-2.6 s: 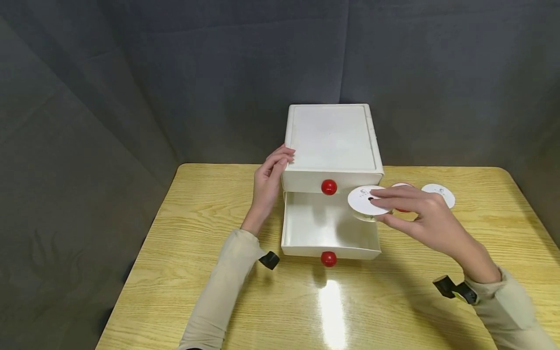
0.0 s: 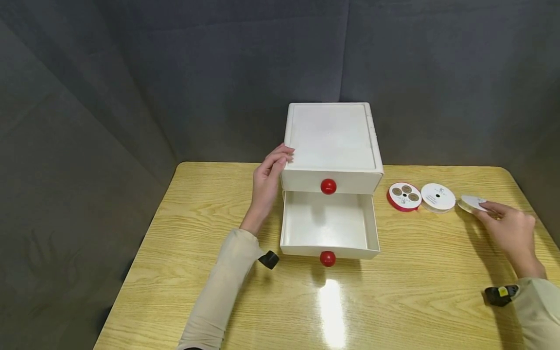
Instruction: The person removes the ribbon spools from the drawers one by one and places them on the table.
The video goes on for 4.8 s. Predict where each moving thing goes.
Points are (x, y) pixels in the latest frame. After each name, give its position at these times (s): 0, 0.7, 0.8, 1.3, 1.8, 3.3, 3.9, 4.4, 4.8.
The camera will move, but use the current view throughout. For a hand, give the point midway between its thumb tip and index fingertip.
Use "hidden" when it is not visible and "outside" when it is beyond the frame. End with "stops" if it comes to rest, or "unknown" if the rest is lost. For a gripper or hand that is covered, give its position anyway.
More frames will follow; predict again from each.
white middle drawer with red knob: (329, 233) (329, 233) (329, 233) (329, 233) (329, 233) (330, 233) (329, 223) (328, 209) (328, 203)
right hand: (469, 205) (459, 206) (460, 207) (459, 204) (419, 198) (322, 260) (321, 246) (320, 225) (320, 213)

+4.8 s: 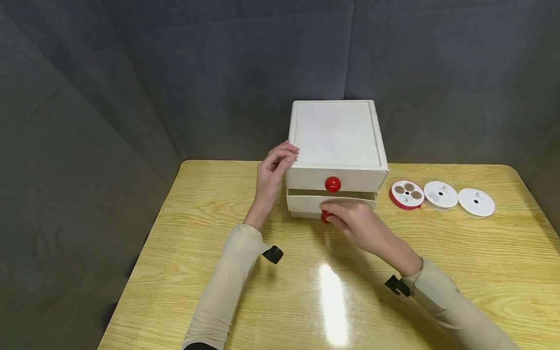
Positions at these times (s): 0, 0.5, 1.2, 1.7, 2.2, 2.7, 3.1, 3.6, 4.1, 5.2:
white bottom drawer with red knob: (318, 216) (318, 216) (318, 216) (318, 216) (329, 213) (328, 213) (329, 218) (329, 231) (330, 240) (328, 246)
right hand: (323, 211) (324, 204) (327, 219) (327, 216) (323, 216) (323, 217) (324, 229) (325, 248) (327, 262) (324, 272)

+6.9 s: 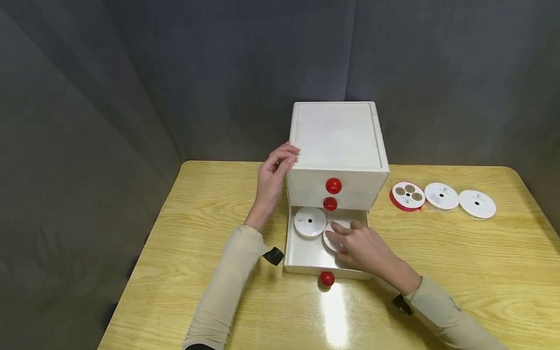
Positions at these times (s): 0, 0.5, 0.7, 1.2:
white spool of pale pink ribbon: (339, 237) (337, 235) (340, 235) (370, 218)
right hand: (330, 239) (334, 236) (336, 235) (362, 219)

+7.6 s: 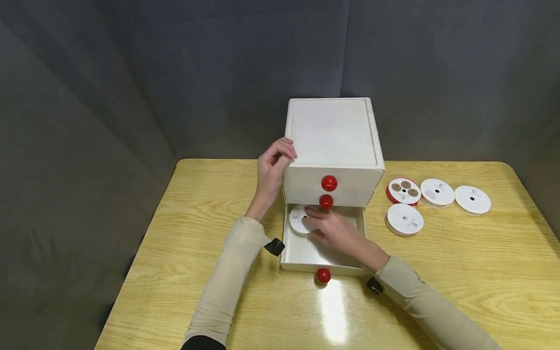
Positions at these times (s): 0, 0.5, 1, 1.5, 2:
white spool of cream ribbon: (304, 219) (304, 219) (303, 220) (312, 224) (333, 222)
right hand: (307, 228) (304, 225) (305, 225) (314, 224) (337, 225)

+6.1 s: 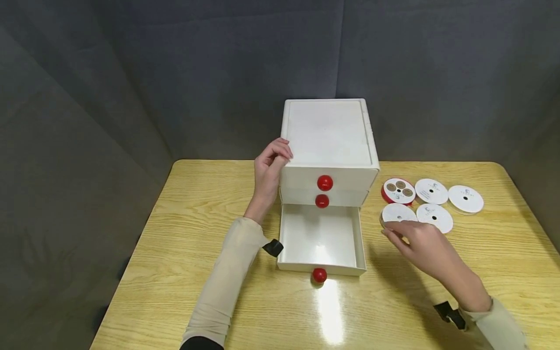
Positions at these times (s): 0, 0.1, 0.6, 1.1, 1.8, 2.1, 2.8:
white bottom drawer with red knob: (321, 243) (321, 243) (321, 243) (321, 243) (321, 238) (321, 231) (321, 216)
right hand: (379, 229) (365, 235) (330, 265) (319, 275) (316, 268) (316, 255) (316, 226)

